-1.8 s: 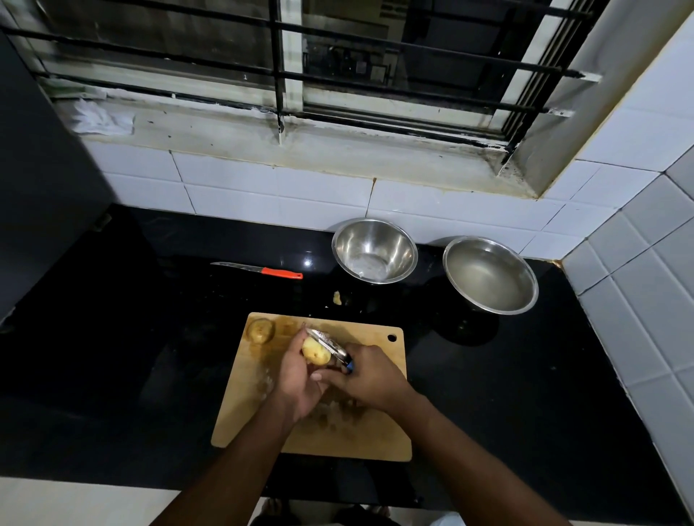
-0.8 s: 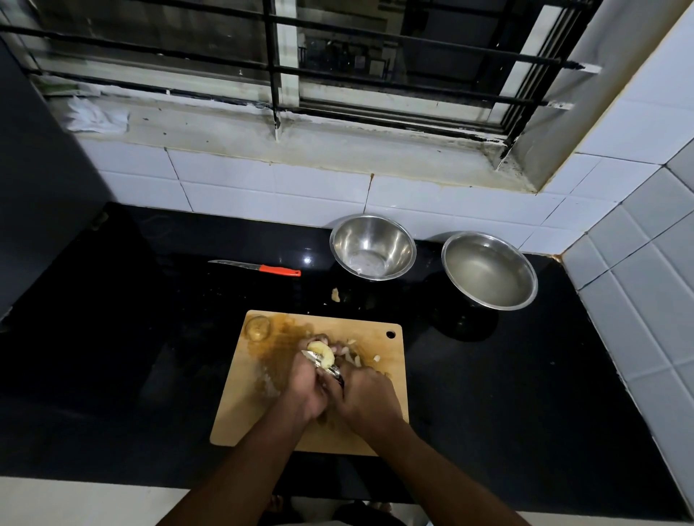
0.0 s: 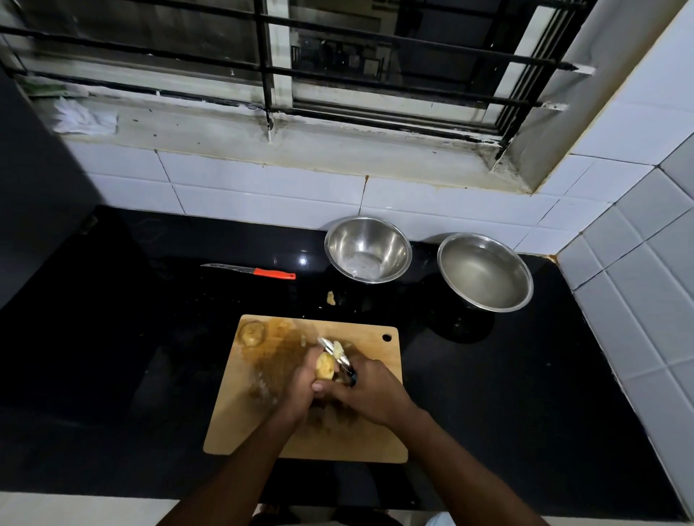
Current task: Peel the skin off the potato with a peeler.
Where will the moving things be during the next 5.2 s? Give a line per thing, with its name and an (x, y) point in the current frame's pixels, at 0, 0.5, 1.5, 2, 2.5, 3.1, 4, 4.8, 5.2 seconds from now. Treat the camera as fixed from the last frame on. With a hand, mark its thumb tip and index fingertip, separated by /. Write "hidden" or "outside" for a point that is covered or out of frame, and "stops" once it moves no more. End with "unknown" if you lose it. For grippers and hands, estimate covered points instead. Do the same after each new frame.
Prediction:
small potato: (325, 367) (328, 362) (330, 367) (331, 365) (320, 364) (322, 361) (311, 351) (315, 343) (314, 356)
blue-handled metal peeler: (343, 363) (329, 377) (344, 368) (332, 377) (336, 366) (340, 361) (363, 379) (358, 366) (341, 361)
left hand: (319, 348)/(338, 367) (328, 345)/(340, 362) (318, 349)/(328, 375) (318, 352)/(331, 376) (314, 351)/(332, 372) (313, 351)/(333, 372) (304, 341)/(324, 359) (305, 332)/(327, 351) (311, 333)/(334, 349)
right hand: (313, 386)/(333, 361) (315, 382)/(336, 376) (327, 378)/(354, 367) (326, 382)/(346, 381) (311, 378)/(334, 372) (318, 372)/(343, 354) (344, 378)/(352, 382) (343, 360)/(348, 369) (315, 368)/(329, 374)

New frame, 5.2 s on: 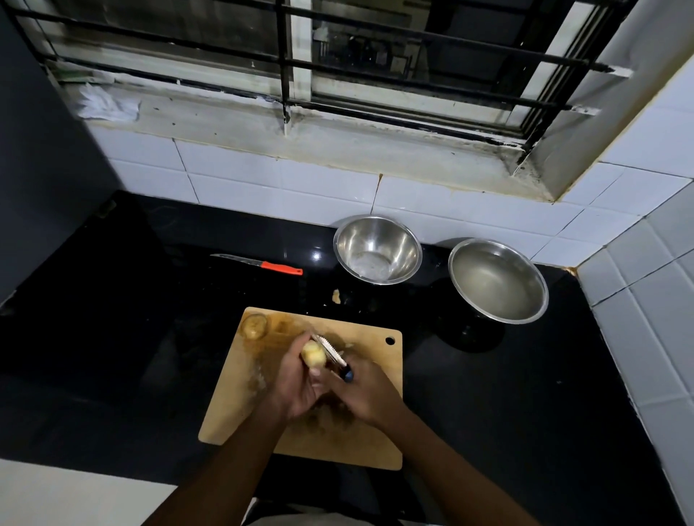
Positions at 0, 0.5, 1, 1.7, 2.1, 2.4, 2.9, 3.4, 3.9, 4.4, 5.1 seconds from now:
small potato: (313, 355) (322, 359) (332, 351) (332, 370) (332, 367) (331, 369) (326, 359) (325, 352) (323, 354) (331, 360) (325, 364)
left hand: (312, 331)/(334, 349) (317, 340)/(337, 353) (327, 331)/(351, 343) (329, 350)/(343, 366) (330, 353)/(341, 374) (321, 355)/(331, 378) (317, 338)/(345, 356) (318, 338)/(340, 353) (318, 343)/(339, 358) (319, 353)/(344, 370) (316, 359)/(342, 373)
right hand: (312, 367)/(326, 374) (319, 363)/(341, 355) (327, 355)/(348, 338) (324, 378)/(344, 355) (329, 377)/(353, 362) (330, 375)/(351, 361) (317, 369)/(335, 366) (318, 358)/(337, 356) (316, 360)/(333, 360) (322, 365)/(333, 365) (321, 371)/(342, 378)

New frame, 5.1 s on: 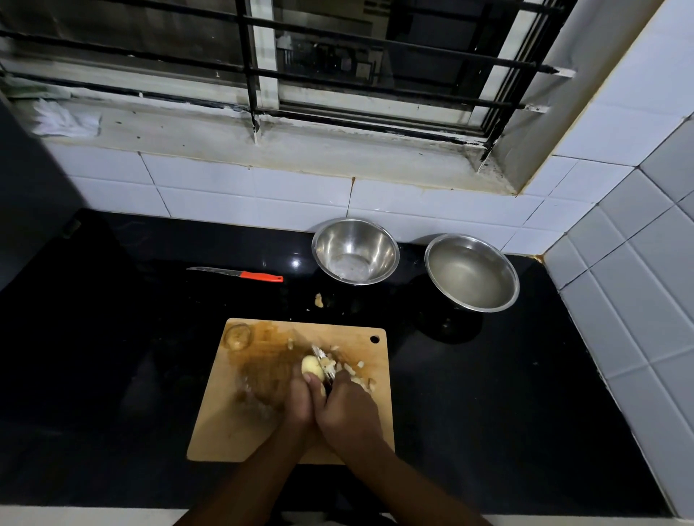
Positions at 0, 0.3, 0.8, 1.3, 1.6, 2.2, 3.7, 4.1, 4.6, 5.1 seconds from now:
small potato: (312, 368) (308, 368) (301, 366) (292, 361) (293, 360) (301, 364) (294, 357) (320, 354) (347, 346) (341, 335)
blue-handled metal peeler: (325, 371) (321, 372) (342, 383) (360, 391) (332, 365) (311, 362) (358, 352) (344, 348) (359, 363) (356, 347)
left hand: (303, 364)/(330, 375) (303, 370)/(328, 385) (287, 350)/(315, 373) (283, 340)/(311, 361) (286, 335)/(316, 357) (296, 346)/(324, 357) (270, 335)/(311, 358) (310, 354)/(325, 376) (309, 357)/(311, 346) (306, 358)/(312, 341)
right hand: (308, 375)/(330, 379) (312, 372)/(324, 379) (334, 369)/(335, 389) (350, 375)/(351, 390) (302, 369)/(316, 372) (296, 370)/(324, 350) (342, 363)/(346, 365) (307, 360)/(313, 348) (356, 319)/(325, 349) (344, 312)/(322, 338)

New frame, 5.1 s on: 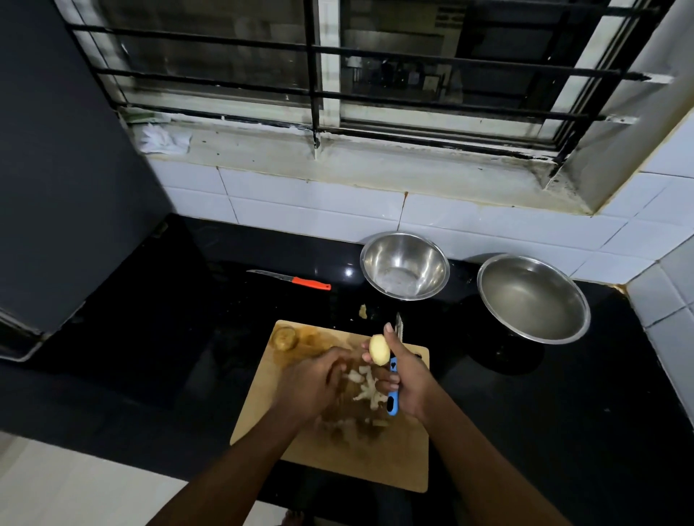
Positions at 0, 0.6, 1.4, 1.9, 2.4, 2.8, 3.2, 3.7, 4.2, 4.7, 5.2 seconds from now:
small potato: (380, 349) (380, 353) (319, 330) (289, 335) (295, 334) (283, 334) (289, 333) stops
small potato: (285, 338) (285, 338) (287, 338) (253, 329) (257, 326) (254, 341) (265, 333) (336, 349) (339, 366) stops
blue-handled metal peeler: (395, 363) (401, 361) (329, 321) (298, 321) (301, 321) (289, 320) (345, 326) (367, 362) (359, 371) (350, 378) (331, 381)
left hand: (344, 367)/(351, 351) (350, 376)/(349, 369) (293, 358)/(299, 327) (263, 345)/(265, 318) (270, 341)/(270, 315) (268, 354)/(265, 330) (266, 316)/(284, 322) (331, 338)/(356, 342) (329, 354)/(358, 350) (330, 362)/(355, 365) (321, 357)/(354, 362)
right hand: (385, 326)/(361, 349) (378, 332)/(370, 353) (309, 345)/(319, 325) (267, 350)/(296, 324) (276, 345)/(308, 318) (272, 345)/(295, 318) (324, 330)/(333, 331) (360, 372)/(354, 365) (325, 375)/(354, 368) (323, 376)/(353, 384) (328, 380)/(341, 390)

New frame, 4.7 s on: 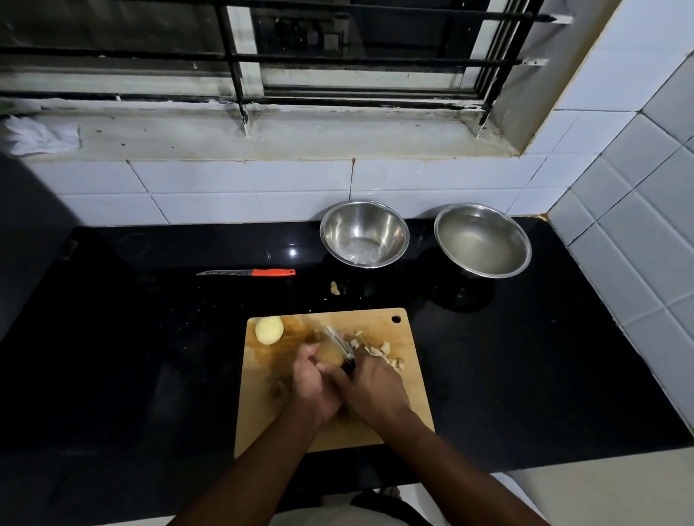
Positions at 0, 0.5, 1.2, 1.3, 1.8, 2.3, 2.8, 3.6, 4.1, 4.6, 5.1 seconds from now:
blue-handled metal peeler: (346, 356) (328, 364) (353, 352) (352, 353) (350, 355) (348, 356) (359, 352) (338, 360) (343, 358) (342, 362) (355, 352)
left hand: (320, 346)/(345, 342) (309, 344)/(342, 340) (329, 342)/(353, 346) (329, 343)/(352, 346) (324, 343)/(344, 349) (325, 345)/(345, 352) (325, 340)/(343, 342) (322, 347)/(346, 349) (320, 348)/(335, 355) (316, 335)/(341, 340) (326, 343)/(346, 342)
right hand: (321, 362)/(348, 361) (326, 365)/(339, 369) (327, 362)/(357, 361) (329, 361)/(358, 359) (331, 361)/(365, 360) (336, 357)/(355, 366) (333, 354)/(359, 369) (333, 363)/(352, 369) (329, 360)/(354, 368) (331, 360)/(344, 376) (325, 364)/(352, 367)

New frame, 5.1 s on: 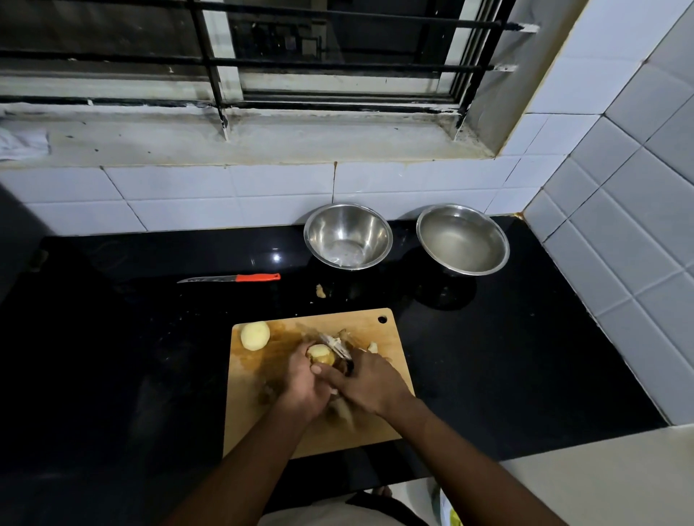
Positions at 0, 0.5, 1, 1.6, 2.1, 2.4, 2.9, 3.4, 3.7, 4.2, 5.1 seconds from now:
small potato: (320, 355) (322, 356) (337, 357) (333, 361) (322, 364) (321, 365) (330, 367) (329, 362) (326, 364) (326, 351) (327, 348)
blue-handled metal peeler: (343, 354) (327, 370) (348, 358) (350, 359) (338, 365) (334, 365) (349, 366) (350, 362) (345, 364) (344, 353) (339, 348)
left hand: (313, 346)/(334, 344) (311, 350)/(333, 347) (329, 347)/(353, 354) (325, 349)/(347, 350) (314, 355)/(337, 357) (314, 357)/(334, 357) (324, 347)/(346, 350) (322, 349)/(335, 345) (318, 353)/(327, 342) (321, 339)/(338, 336) (320, 338)/(329, 331)
right hand: (314, 367)/(341, 369) (318, 369)/(332, 363) (325, 363)/(353, 364) (321, 371)/(358, 367) (321, 372)/(344, 377) (318, 372)/(346, 375) (322, 374)/(352, 364) (323, 371)/(356, 363) (326, 368)/(353, 370) (321, 360)/(351, 358) (331, 351)/(347, 358)

